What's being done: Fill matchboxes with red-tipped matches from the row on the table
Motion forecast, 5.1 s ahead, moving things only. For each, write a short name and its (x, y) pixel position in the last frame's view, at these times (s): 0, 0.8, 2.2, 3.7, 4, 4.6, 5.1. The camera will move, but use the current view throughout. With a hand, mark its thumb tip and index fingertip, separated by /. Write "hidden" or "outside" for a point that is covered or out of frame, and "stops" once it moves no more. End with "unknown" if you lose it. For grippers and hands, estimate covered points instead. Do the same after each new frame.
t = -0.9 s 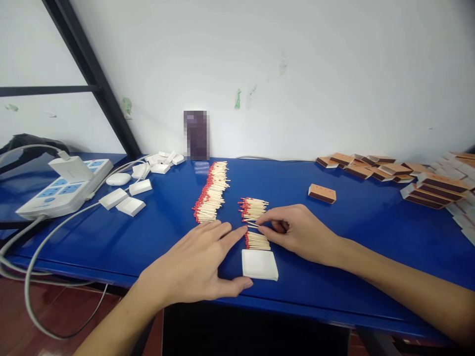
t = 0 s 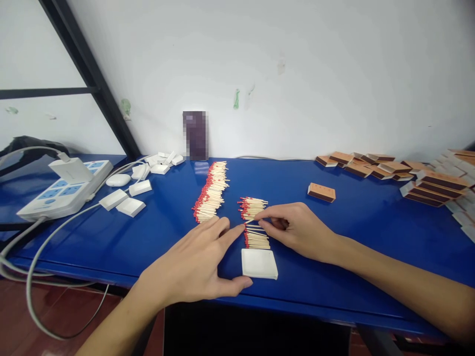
left hand: (246, 281)/(245, 228) (255, 208)/(235, 214) (244, 214)/(240, 214) (244, 222)/(247, 224) (245, 222)/(248, 226) (245, 223)/(255, 227) (243, 219)/(253, 224)
right hand: (262, 223)/(255, 224) (261, 223)/(262, 229) (262, 226)/(262, 231) (263, 226)/(261, 230) (263, 226)/(262, 231) (262, 226)/(260, 231) (262, 226)/(258, 229)

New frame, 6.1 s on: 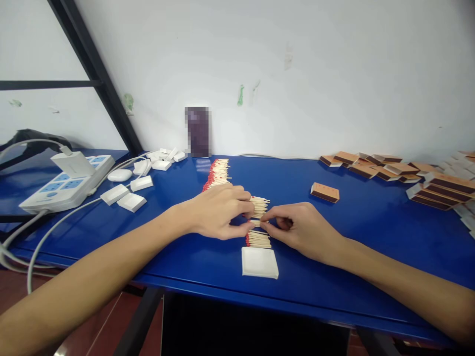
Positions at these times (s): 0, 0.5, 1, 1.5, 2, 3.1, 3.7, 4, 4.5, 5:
left hand: (251, 223)/(244, 220) (253, 242)/(241, 224) (247, 214)/(244, 215) (253, 216)/(254, 216) (248, 208)/(249, 209) (240, 213)/(243, 215) (250, 206)/(244, 207) (249, 207)/(244, 209) (244, 211)/(244, 214) (238, 206)/(243, 208)
right hand: (263, 224)/(263, 230) (262, 224)/(261, 229) (263, 227)/(263, 232) (262, 227)/(262, 231) (262, 227)/(262, 234) (266, 215)/(261, 220) stops

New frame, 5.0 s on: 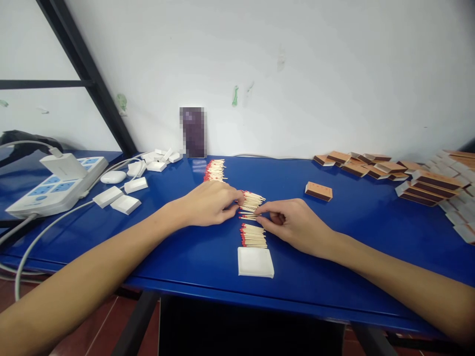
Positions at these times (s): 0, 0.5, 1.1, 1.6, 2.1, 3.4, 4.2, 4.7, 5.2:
left hand: (235, 206)/(239, 208) (235, 212)/(242, 215) (238, 211)/(241, 216) (234, 216)/(241, 216) (238, 216)/(240, 217) (237, 208)/(237, 209) (240, 210)/(239, 210) stops
right hand: (258, 218)/(255, 220) (261, 218)/(256, 221) (264, 217)/(258, 219) (269, 218)/(260, 218) (265, 217)/(260, 219) (266, 216)/(254, 216) (258, 210)/(251, 211) stops

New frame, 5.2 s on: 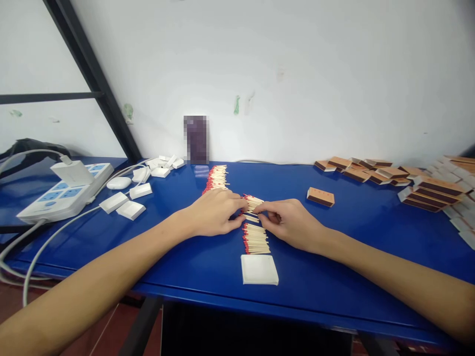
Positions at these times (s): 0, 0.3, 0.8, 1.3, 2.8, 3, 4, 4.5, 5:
left hand: (244, 217)/(244, 216) (244, 216)/(242, 215) (245, 217)/(242, 217) (244, 219)/(243, 220) (236, 217)/(240, 216) (239, 219)/(239, 217) (238, 209)/(242, 207) (240, 210)/(244, 209) (240, 213)/(244, 211)

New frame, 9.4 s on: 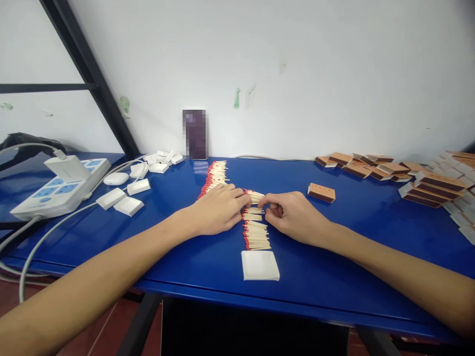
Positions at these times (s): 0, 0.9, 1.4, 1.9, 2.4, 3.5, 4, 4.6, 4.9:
right hand: (270, 213)/(260, 214) (270, 214)/(260, 219) (267, 207)/(255, 208) (264, 207)/(257, 211) stops

